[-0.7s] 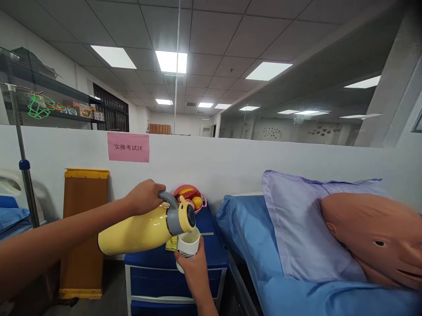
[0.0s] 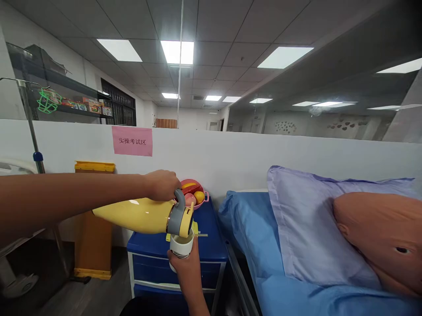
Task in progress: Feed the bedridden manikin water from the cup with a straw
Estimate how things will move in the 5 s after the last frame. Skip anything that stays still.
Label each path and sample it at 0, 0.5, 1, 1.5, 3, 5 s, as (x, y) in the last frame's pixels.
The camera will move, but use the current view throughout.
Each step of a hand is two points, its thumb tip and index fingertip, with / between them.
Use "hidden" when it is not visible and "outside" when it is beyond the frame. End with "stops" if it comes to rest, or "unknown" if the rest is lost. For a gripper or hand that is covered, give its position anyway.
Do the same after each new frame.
yellow thermos jug: (144, 216) (145, 213) (146, 212) (147, 212) (154, 200) (157, 198)
white cup with straw: (181, 250) (180, 252) (180, 252) (180, 252) (213, 267) hidden
left hand: (174, 194)/(171, 195) (181, 195)/(177, 195) (181, 196)/(178, 196) (181, 196)/(177, 196) (146, 176)/(144, 183) unknown
right hand: (171, 251)/(183, 232) (170, 252)/(184, 231) (170, 253)/(184, 231) (170, 253)/(183, 232) (202, 267)/(217, 253) unknown

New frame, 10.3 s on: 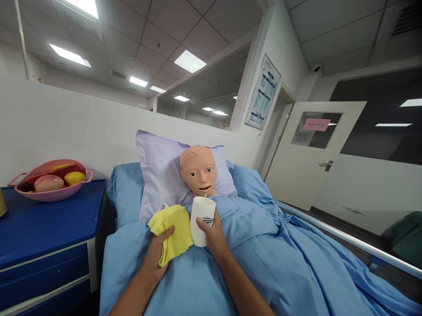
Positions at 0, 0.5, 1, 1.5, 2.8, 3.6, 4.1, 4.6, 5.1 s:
white cup with straw: (202, 221) (224, 218) (225, 215) (224, 215) (222, 215) (208, 220) (203, 219) stops
yellow cloth: (171, 232) (224, 189) (204, 198) (210, 190) (202, 198) (174, 218) (174, 219) stops
left hand: (176, 225)/(177, 219) (218, 194)/(227, 183) (209, 207)/(214, 203) (217, 197)/(223, 195) (208, 205)/(213, 204) (176, 213)/(180, 209) (173, 215)/(179, 210) stops
right hand: (198, 217)/(202, 206) (223, 209)/(232, 203) (224, 207)/(229, 204) (222, 207)/(228, 204) (219, 207)/(226, 205) (202, 215)/(209, 207) (198, 216)/(203, 207) (197, 215)/(201, 204) (196, 216)/(200, 204)

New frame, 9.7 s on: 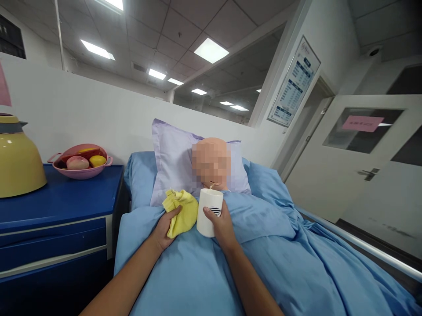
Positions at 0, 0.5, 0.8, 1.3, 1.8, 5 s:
white cup with straw: (210, 212) (223, 209) (232, 209) (235, 208) (231, 208) (91, 181)
yellow cloth: (181, 212) (191, 190) (232, 184) (221, 189) (223, 188) (59, 193)
left hand: (183, 207)/(189, 205) (195, 190)/(189, 184) (233, 187)/(235, 175) (224, 198)/(229, 189) (230, 193)/(237, 184) (55, 192)/(56, 179)
right hand: (205, 206)/(210, 197) (218, 203)/(228, 197) (230, 200)/(238, 197) (234, 200)/(240, 198) (230, 200)/(237, 197) (78, 182)/(101, 171)

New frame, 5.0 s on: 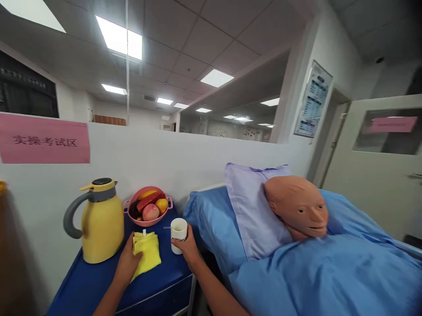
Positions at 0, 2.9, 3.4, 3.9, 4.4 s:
yellow thermos jug: (102, 223) (102, 223) (107, 225) (96, 249) (95, 274)
white cup with straw: (178, 236) (177, 237) (176, 236) (176, 254) (161, 291)
yellow cloth: (146, 252) (140, 259) (140, 259) (140, 259) hidden
left hand: (141, 250)/(135, 233) (60, 304)/(53, 289) (79, 214)/(78, 219) (78, 214)/(70, 228) (129, 225)/(122, 236)
right hand: (173, 241)/(182, 222) (184, 257)/(198, 239) (169, 238)/(181, 228) (165, 258)/(177, 243) (150, 306)/(165, 269)

